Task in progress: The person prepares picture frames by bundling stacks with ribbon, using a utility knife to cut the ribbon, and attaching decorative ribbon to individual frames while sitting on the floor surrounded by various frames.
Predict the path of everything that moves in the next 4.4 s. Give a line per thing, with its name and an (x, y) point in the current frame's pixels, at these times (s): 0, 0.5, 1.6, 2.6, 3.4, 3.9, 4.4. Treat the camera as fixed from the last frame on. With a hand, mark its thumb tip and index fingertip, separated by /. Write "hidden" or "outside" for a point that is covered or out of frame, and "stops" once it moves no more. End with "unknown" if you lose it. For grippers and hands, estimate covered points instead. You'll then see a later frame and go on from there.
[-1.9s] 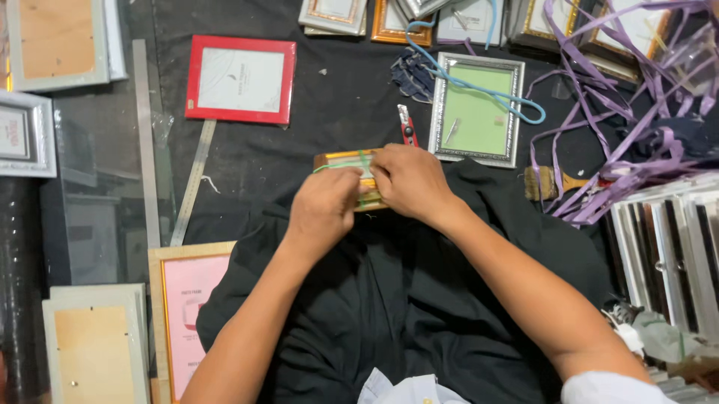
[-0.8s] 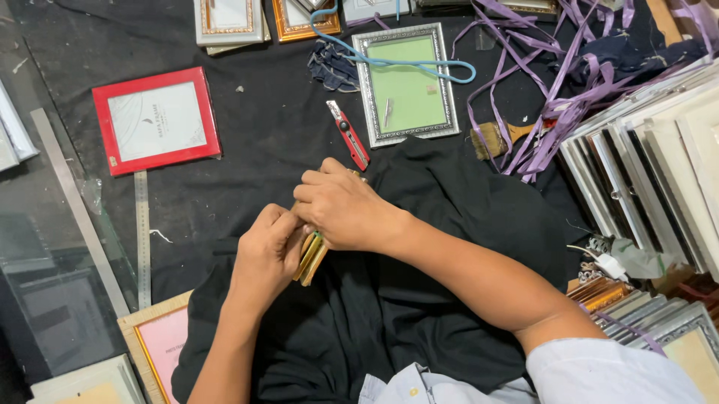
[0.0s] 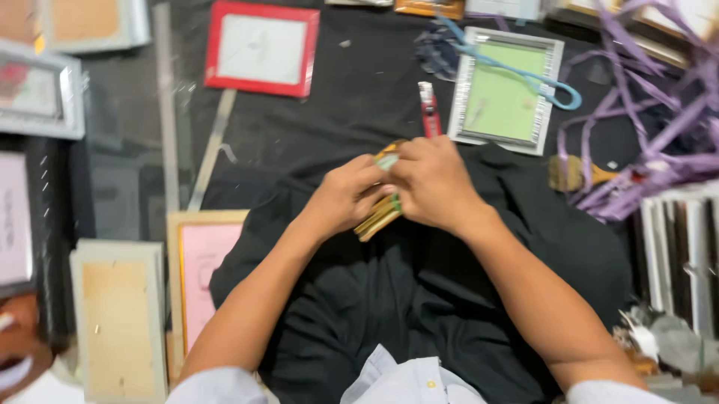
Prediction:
stack of gold picture frames: (384, 196) (381, 190) (370, 162) (379, 126) (347, 103) (345, 116) (356, 112)
long green ribbon: (392, 193) (402, 181) (383, 155) (406, 143) hidden hidden (684, 132)
left hand: (396, 186)/(390, 187) (394, 169)/(388, 167) (367, 141)/(367, 141) (373, 159)/(359, 112) (335, 127)/(308, 93) (339, 126)/(317, 94) (351, 106)/(327, 87)
right hand: (386, 188)/(395, 184) (396, 161)/(397, 162) (383, 126)/(390, 125) (429, 84)/(429, 94) unknown

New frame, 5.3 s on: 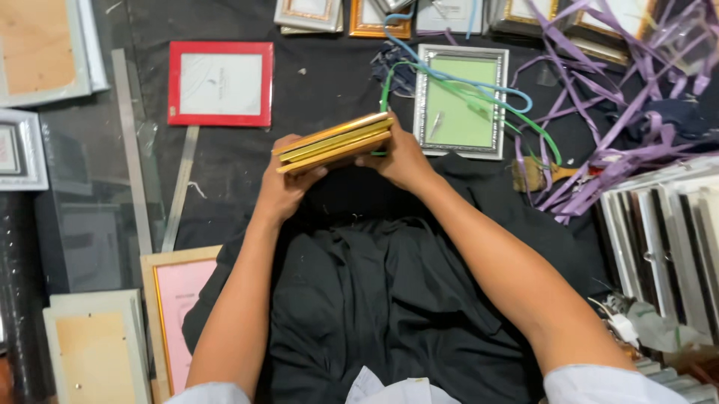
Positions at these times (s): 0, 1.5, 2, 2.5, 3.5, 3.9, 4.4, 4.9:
stack of gold picture frames: (335, 144) (330, 161) stops
long green ribbon: (483, 99) (457, 79) (447, 177) (487, 126) stops
short purple ribbon piece: hidden (444, 35) (346, 119) (336, 134) (349, 144) (346, 134) (345, 143) (345, 142)
left hand: (325, 168)/(299, 139) (322, 141)/(277, 129) (355, 135)/(351, 119) (321, 124)/(320, 128) (340, 139)/(342, 134) (313, 126)/(317, 132) (344, 140)/(337, 126) (335, 134)/(335, 134)
right hand: (358, 162)/(375, 119) (450, 40)/(465, 40) (366, 129)/(374, 136) (375, 140)/(390, 129) (362, 151)/(361, 147) (378, 130)/(385, 144) (352, 152)/(352, 143) (363, 148)/(366, 150)

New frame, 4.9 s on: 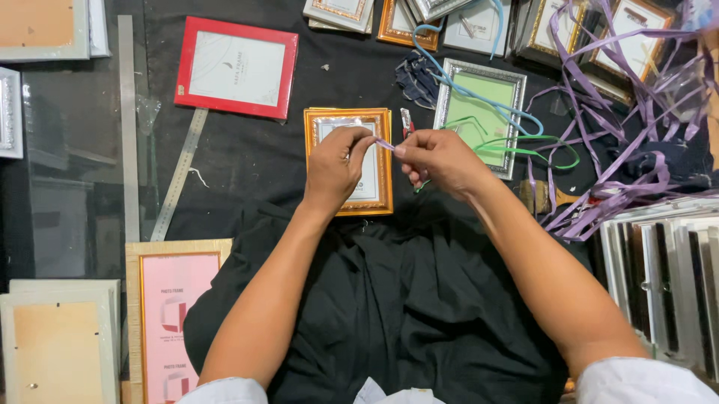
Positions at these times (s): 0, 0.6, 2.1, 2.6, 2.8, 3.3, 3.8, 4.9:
left hand: (374, 135)/(373, 135) (381, 143)/(381, 156) (386, 155)/(384, 150) (389, 163)/(386, 163) (382, 172)/(383, 169) (388, 154)/(389, 160) (379, 164)/(378, 171) (384, 171)/(377, 165)
right hand: (397, 152)/(399, 155) (398, 143)/(391, 136) (390, 149)/(389, 151) (397, 147)/(394, 154) (401, 145)/(397, 151) (400, 145)/(396, 149) (381, 157)/(386, 165) (385, 150)/(380, 150)

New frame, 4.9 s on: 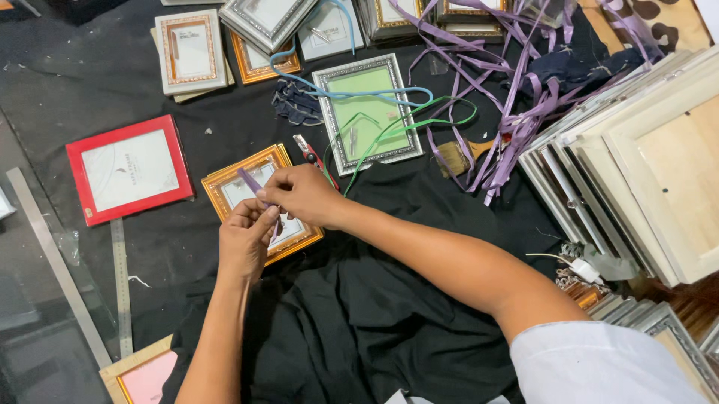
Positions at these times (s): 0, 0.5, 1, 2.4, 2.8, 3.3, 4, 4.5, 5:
short purple ribbon piece: (261, 195) (266, 196) (253, 197) (265, 194) (229, 196) (262, 191) hidden hidden hidden
short purple ribbon piece: hidden hidden hidden hidden (316, 123) (272, 180) hidden hidden hidden
left hand: (278, 208)/(272, 205) (277, 205)/(276, 208) (258, 197)/(262, 203) (265, 204)/(265, 200) (236, 198)/(238, 196) (274, 203)/(275, 201) (278, 190)/(278, 201) (241, 205)/(229, 193) (244, 209)/(228, 206)
right hand: (264, 192)/(262, 193) (271, 191)/(270, 193) (269, 206)/(273, 207) (271, 206)/(268, 192) (311, 132)/(312, 129) (266, 192)/(269, 188) (287, 201)/(310, 208) (429, 165)/(452, 119) (546, 390)/(532, 374)

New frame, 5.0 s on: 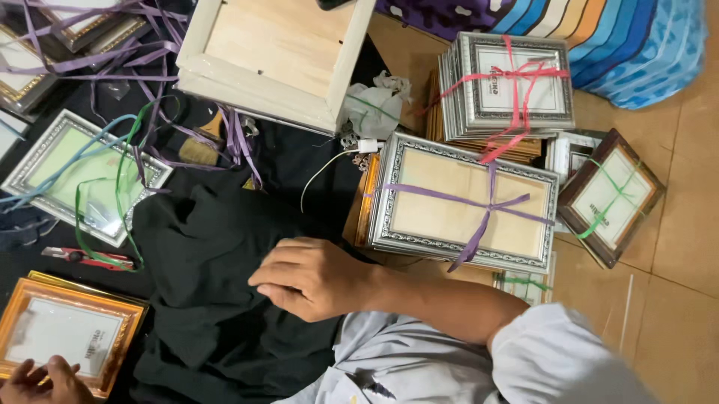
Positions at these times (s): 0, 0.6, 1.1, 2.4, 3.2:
long green ribbon: (121, 185) (121, 185) (121, 185) (98, 206) outside
short green ribbon piece: (373, 108) (389, 94) (404, 81) (19, 156) hidden
left hand: (50, 352)/(26, 365) (35, 381)/(23, 397) (47, 335)/(34, 323) (111, 271)/(106, 259) outside
right hand: (261, 287)/(253, 283) (384, 105)/(394, 116) (382, 89)/(372, 94) outside (132, 159)/(117, 129)

